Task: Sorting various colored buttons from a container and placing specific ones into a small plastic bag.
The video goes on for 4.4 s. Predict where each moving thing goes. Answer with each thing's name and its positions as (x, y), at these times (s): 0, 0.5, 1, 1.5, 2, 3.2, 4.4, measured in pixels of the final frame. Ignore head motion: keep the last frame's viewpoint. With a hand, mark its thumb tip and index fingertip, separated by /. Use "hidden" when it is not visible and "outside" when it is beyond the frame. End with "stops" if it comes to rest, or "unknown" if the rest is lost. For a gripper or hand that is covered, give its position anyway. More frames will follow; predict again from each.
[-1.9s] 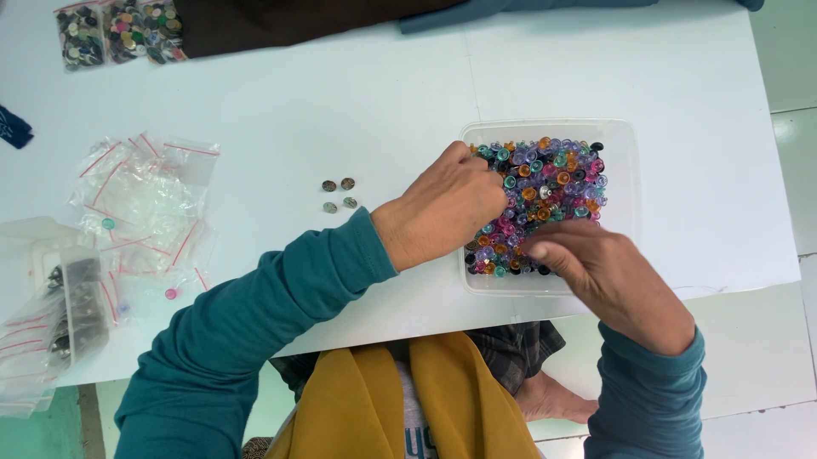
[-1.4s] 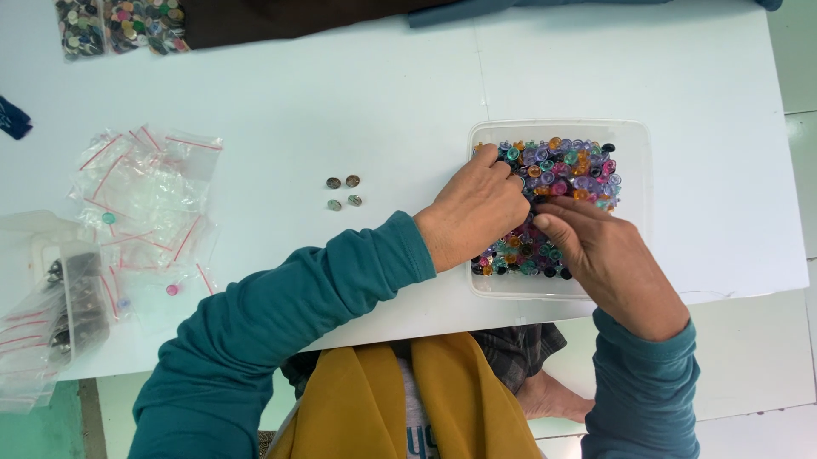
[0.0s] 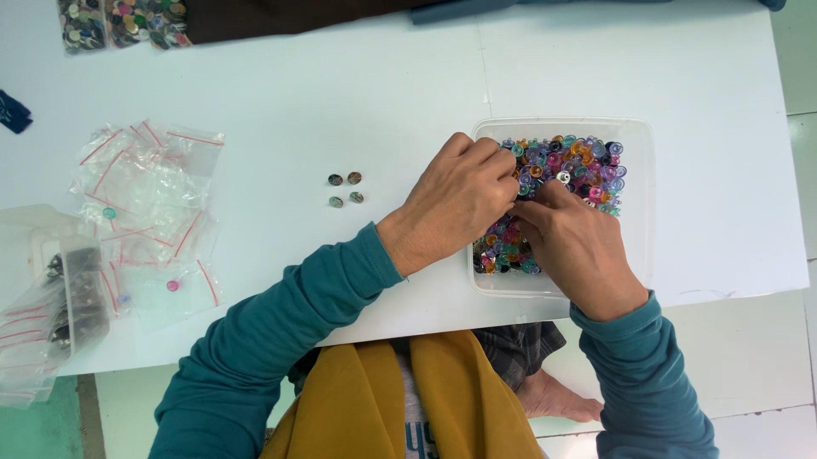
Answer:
dark metallic button: hidden (464, 228) (289, 231) (333, 225) stops
dark metallic button: hidden hidden (495, 199) (354, 217) stops
left hand: (508, 192)/(500, 195) (447, 232)/(440, 228) (265, 246)/(258, 247) (312, 232)/(306, 232) (314, 226)/(308, 221) (404, 299)/(407, 281) (494, 209)/(538, 195)
right hand: (524, 223)/(519, 216) (520, 232)/(522, 222) (497, 211)/(505, 197) (350, 223)/(356, 221) (351, 224)/(355, 219) (475, 305)/(469, 283) (584, 215)/(572, 181)

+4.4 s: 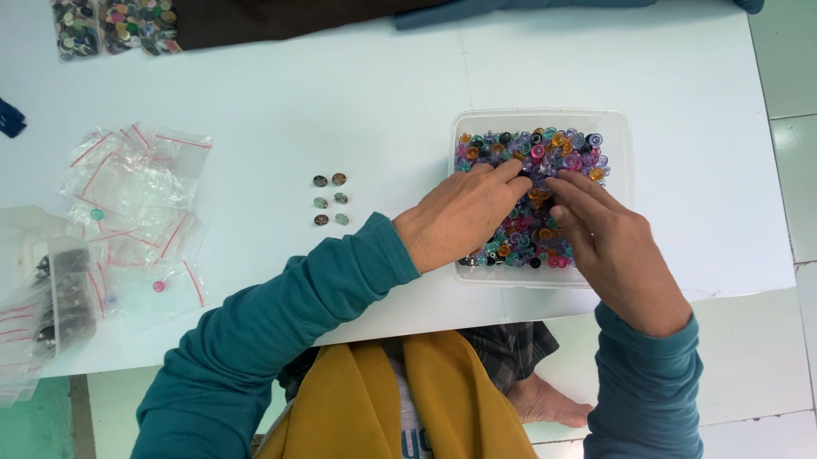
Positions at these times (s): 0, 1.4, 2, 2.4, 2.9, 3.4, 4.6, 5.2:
dark metallic button: hidden hidden hidden hidden (488, 221) (319, 251) (326, 242) (320, 235)
dark metallic button: hidden hidden hidden hidden hidden (386, 263) (346, 243) (346, 236)
left hand: (475, 209)/(517, 195) (527, 180)/(516, 199) (514, 185)/(502, 204) (522, 190)/(515, 194) (472, 218)/(477, 219) (280, 262)/(282, 258) (292, 250)/(284, 243) (291, 251)/(281, 236)
right hand: (558, 213)/(548, 180) (541, 214)/(546, 202) (537, 222)/(540, 208) (551, 204)/(536, 188) (559, 193)/(542, 171) (357, 271)/(346, 254) (324, 248)/(318, 235) (319, 248)/(315, 233)

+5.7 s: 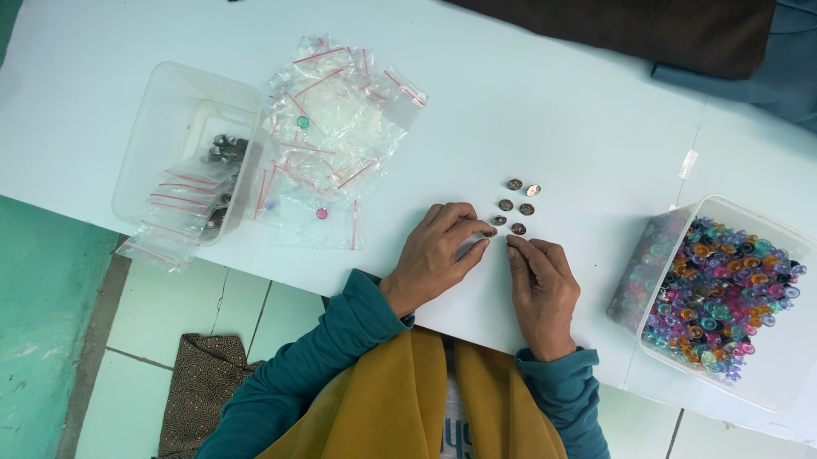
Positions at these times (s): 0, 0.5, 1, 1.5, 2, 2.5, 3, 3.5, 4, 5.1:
left hand: (485, 241)/(487, 230) (489, 242)/(489, 231) (478, 236)/(483, 227) (558, 308)/(580, 308) (682, 263)/(712, 259) (695, 272)/(686, 275) (719, 258)/(691, 261) outside/(746, 297) (773, 287)/(754, 289) (690, 283)/(719, 303)
right hand: (516, 249)/(513, 237) (519, 250)/(516, 236) (550, 267)/(556, 248) (563, 359)/(557, 336) outside (769, 354)/(739, 317) (795, 313)/(773, 262) (808, 320)/(786, 263) outside (757, 340)/(745, 316)

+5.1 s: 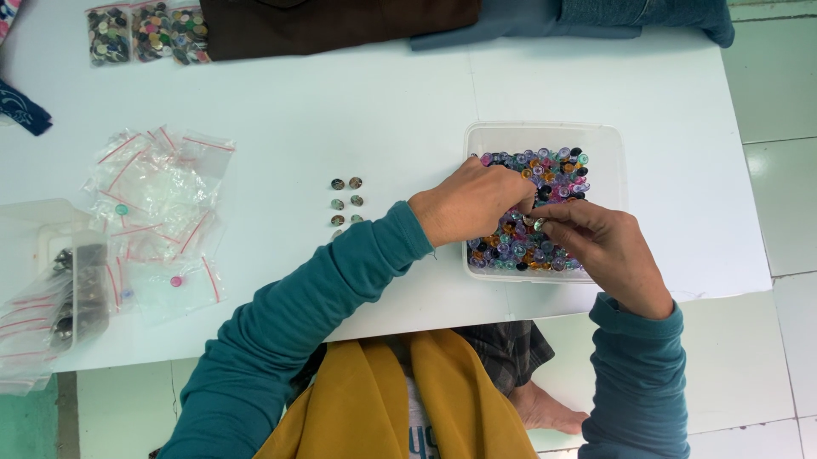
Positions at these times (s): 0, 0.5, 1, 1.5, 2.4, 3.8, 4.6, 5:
shiny metallic button: hidden (490, 208) (413, 193) (322, 176) (337, 164) (340, 171) stops
shiny metallic button: (537, 224) (528, 223) (455, 221) (364, 206) (349, 165) stops
small clear zip bag: hidden hidden hidden hidden hidden (164, 264) (221, 231) (253, 166)
left hand: (493, 205)/(519, 212) (478, 215)/(502, 216) (387, 206)/(411, 206) (301, 193)/(303, 158) (323, 172)/(328, 153) (155, 272)/(152, 254) (217, 209)/(246, 198) (255, 171)/(261, 165)
right hand: (549, 229)/(536, 213) (537, 227)/(525, 210) (455, 229)/(444, 212) (356, 211)/(348, 199) (347, 169)/(337, 156) (198, 202)/(192, 199) (262, 238)/(224, 248) (302, 167)/(276, 153)

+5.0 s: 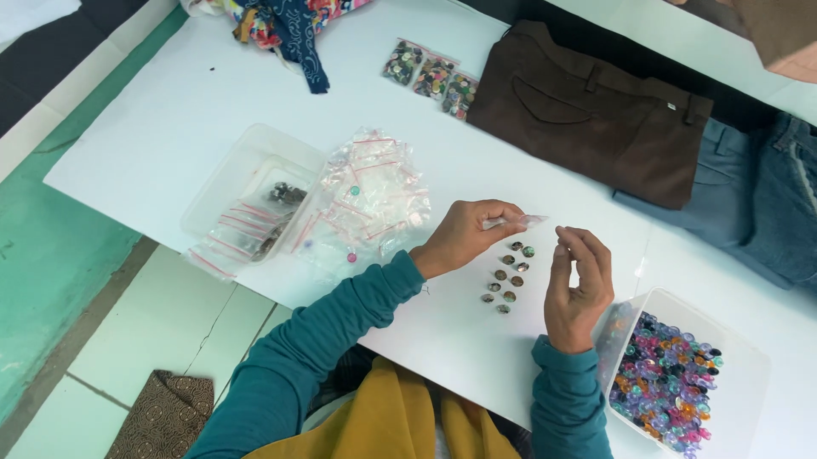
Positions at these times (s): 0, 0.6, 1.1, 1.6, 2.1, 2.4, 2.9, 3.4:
shiny metallic button: (516, 246) (516, 246) (516, 246) (516, 246) (516, 246) (524, 245) (534, 240) (532, 240)
small clear zip bag: (521, 222) (517, 239) (519, 244) (513, 245) (510, 233) stops
left hand: (523, 227)/(525, 224) (514, 240)/(515, 234) (529, 269)/(541, 213) (524, 273)/(535, 231) (523, 259)/(529, 215) stops
right hand: (567, 247)/(560, 229) (517, 252)/(533, 234) (517, 254)/(527, 256) (532, 252)/(533, 259) (535, 249)/(540, 242) (530, 250)/(528, 241) (541, 241)/(543, 231) (538, 240)/(538, 229)

